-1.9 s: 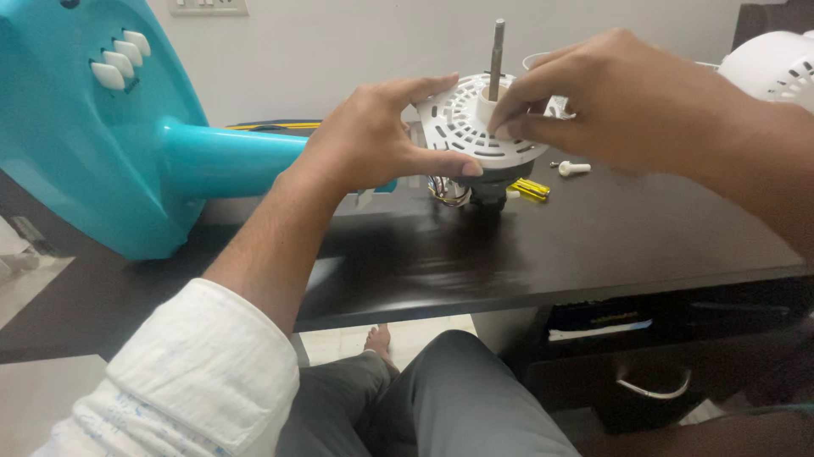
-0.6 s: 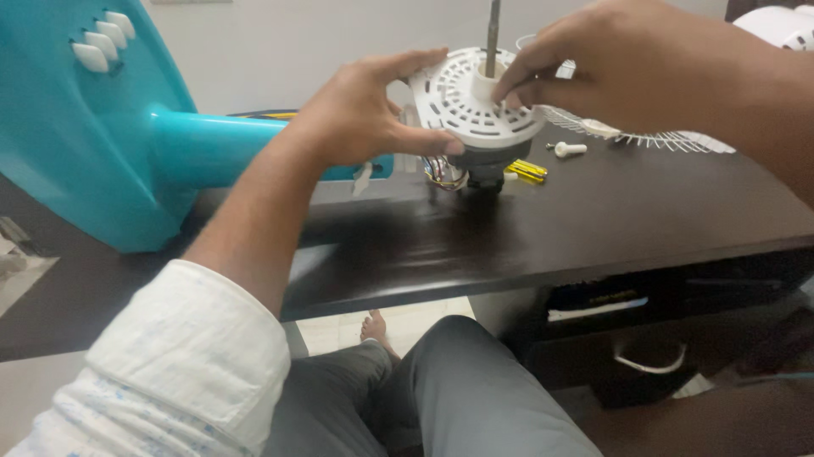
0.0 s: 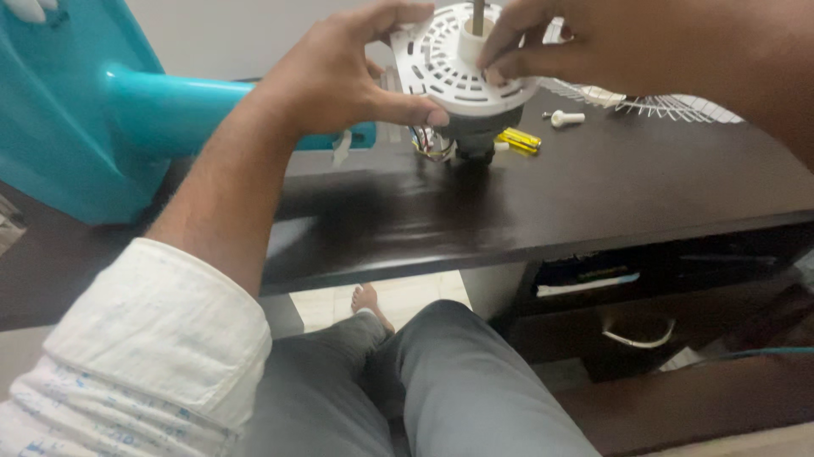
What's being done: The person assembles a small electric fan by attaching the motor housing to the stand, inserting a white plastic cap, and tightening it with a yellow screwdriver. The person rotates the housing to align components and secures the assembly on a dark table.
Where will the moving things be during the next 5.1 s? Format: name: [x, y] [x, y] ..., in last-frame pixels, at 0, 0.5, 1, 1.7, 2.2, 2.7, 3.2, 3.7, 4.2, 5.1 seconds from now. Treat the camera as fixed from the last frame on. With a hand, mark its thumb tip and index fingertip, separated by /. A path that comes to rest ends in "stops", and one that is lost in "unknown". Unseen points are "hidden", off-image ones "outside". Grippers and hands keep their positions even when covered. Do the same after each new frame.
right hand: [512, 84]/[513, 68] [506, 63]/[495, 51] [506, 54]/[495, 37] [511, 57]/[496, 48] [521, 60]/[511, 48] [507, 70]/[511, 40] [512, 78]/[512, 57] [507, 71]/[509, 55] [505, 74]/[509, 56] [495, 77]/[515, 45]

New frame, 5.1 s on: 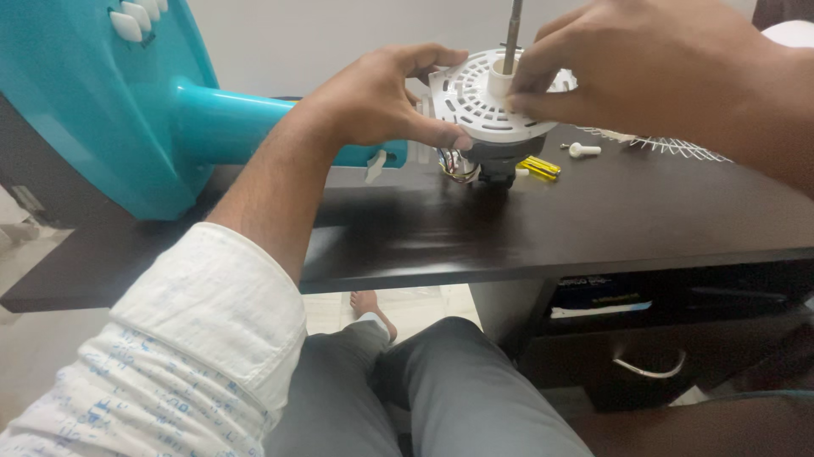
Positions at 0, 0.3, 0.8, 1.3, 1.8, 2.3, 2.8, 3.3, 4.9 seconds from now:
left hand: [460, 156]/[452, 56] [463, 156]/[457, 54] [465, 155]/[458, 54] [459, 160]/[451, 58] [455, 157]/[455, 61] [454, 161]/[449, 68] [458, 161]/[452, 67] [453, 154]/[450, 62] [462, 140]/[416, 103]
right hand: [524, 109]/[542, 82] [530, 105]/[518, 89] [521, 99]/[519, 85] [529, 103]/[518, 89] [514, 107]/[513, 88] [520, 110]/[515, 90] [532, 110]/[505, 91] [522, 98]/[500, 85] unknown

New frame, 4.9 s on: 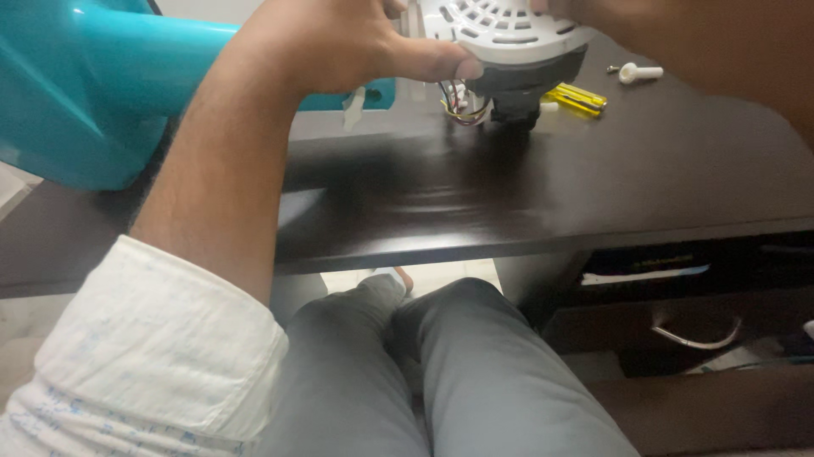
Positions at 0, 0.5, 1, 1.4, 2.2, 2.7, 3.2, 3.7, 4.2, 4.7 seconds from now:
white fan motor housing: [504, 38] [506, 26] [512, 16] [506, 18] [529, 47] [529, 49] [530, 46] [527, 43] stops
teal fan stand: [83, 63] [83, 63] [83, 63] [83, 63] [49, 69] [43, 79] [37, 71] [35, 68] stops
small metal screw: hidden hidden [522, 10] [515, 20] [532, 87] [530, 94] [531, 92] [526, 87] stops
left hand: [464, 79]/[404, 30] [459, 80]/outside [475, 77]/outside [478, 89]/outside [490, 156]/outside [480, 154]/outside [476, 144]/outside [472, 147]/outside [478, 142]/outside [475, 140]/outside

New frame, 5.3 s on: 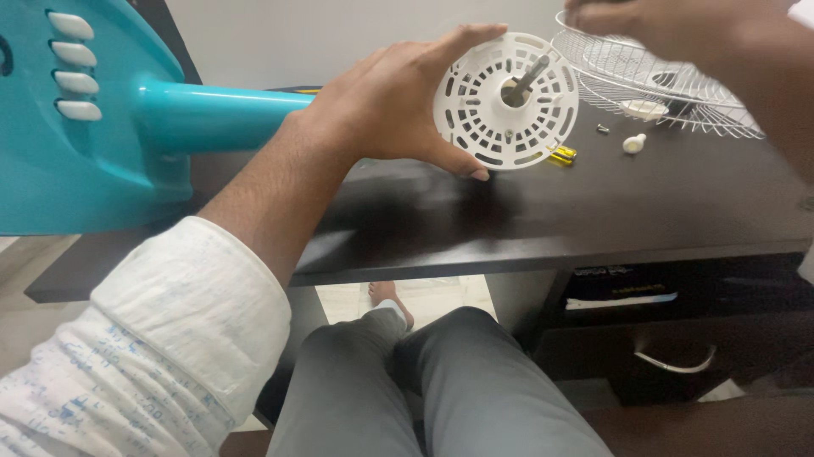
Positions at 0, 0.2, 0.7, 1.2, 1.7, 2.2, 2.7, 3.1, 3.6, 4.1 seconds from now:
small metal screw: [567, 18] [549, 6] [510, 66] [511, 65] [512, 67] [507, 67] [509, 64] [506, 64] [510, 64] [503, 67]
right hand: [581, 42]/[597, 33] [571, 27]/[586, 17] [531, 89]/[526, 58] [525, 85]/[523, 61] [527, 89]/[519, 61] [523, 86]/[518, 60] [525, 83]/[529, 58] [528, 78]/[517, 53] [525, 79]/[513, 46] [526, 83]/[510, 59]

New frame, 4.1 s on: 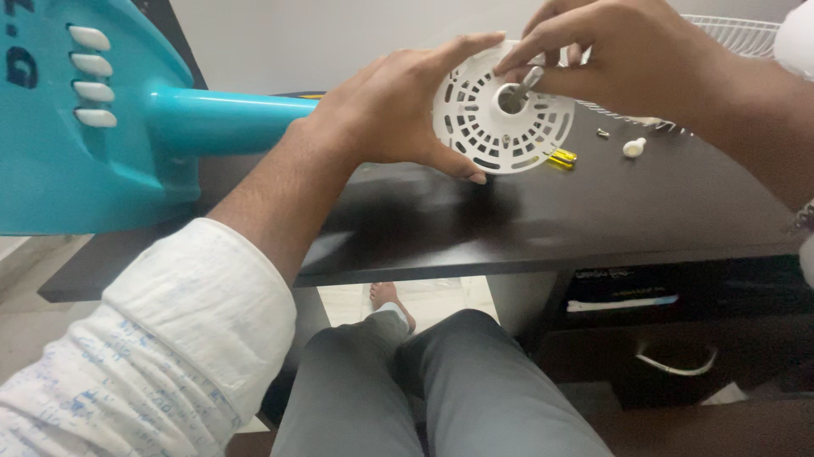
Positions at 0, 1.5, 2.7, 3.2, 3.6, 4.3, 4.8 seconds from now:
white fan motor housing: [505, 108] [498, 125] [496, 118] [489, 101] [494, 100] [500, 103] [501, 104]
teal fan stand: [125, 119] [153, 110] [139, 108] [126, 114] stops
small metal screw: [505, 141] [496, 157] [494, 155] [491, 133] [496, 131] [502, 134] [503, 135]
small metal screw: [504, 74] [502, 93] [502, 84] [492, 65] [496, 66] [504, 69] [506, 69]
right hand: [527, 89]/[511, 66] [511, 110]/[501, 89] [557, 53]/[554, 16] [488, 185]/[499, 84] [483, 161]/[500, 107] [492, 158]/[511, 109] [492, 156]/[510, 108]

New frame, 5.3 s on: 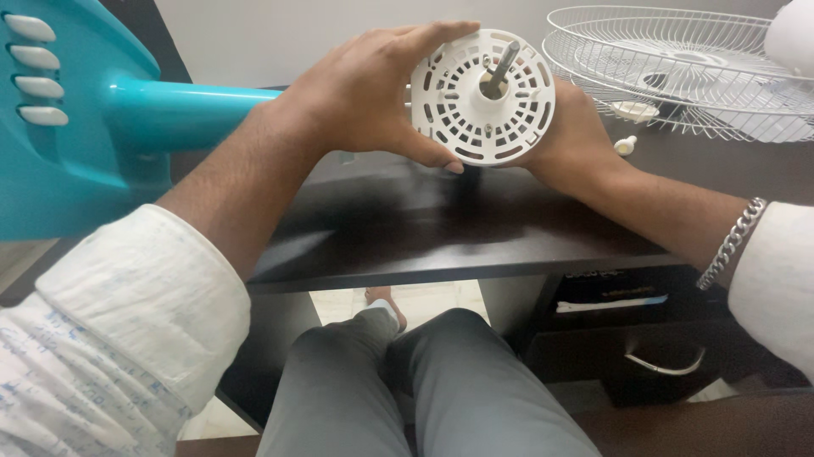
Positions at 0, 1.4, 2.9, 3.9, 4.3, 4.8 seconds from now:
white fan motor housing: [485, 98] [482, 104] [485, 115] stops
small metal screw: [488, 129] [484, 137] [488, 149] stops
small metal screw: [486, 61] [486, 67] [492, 80] stops
small metal screw: hidden hidden [579, 140] [537, 110] [522, 112] [521, 112]
left hand: [447, 173]/[474, 20] [398, 171]/[390, 121] [403, 175]/[394, 129] stops
right hand: [479, 149]/[499, 99] [478, 159]/[505, 76] [578, 136]/[568, 132] [537, 117]/[545, 104] [525, 124]/[532, 112] [526, 129]/[533, 118]

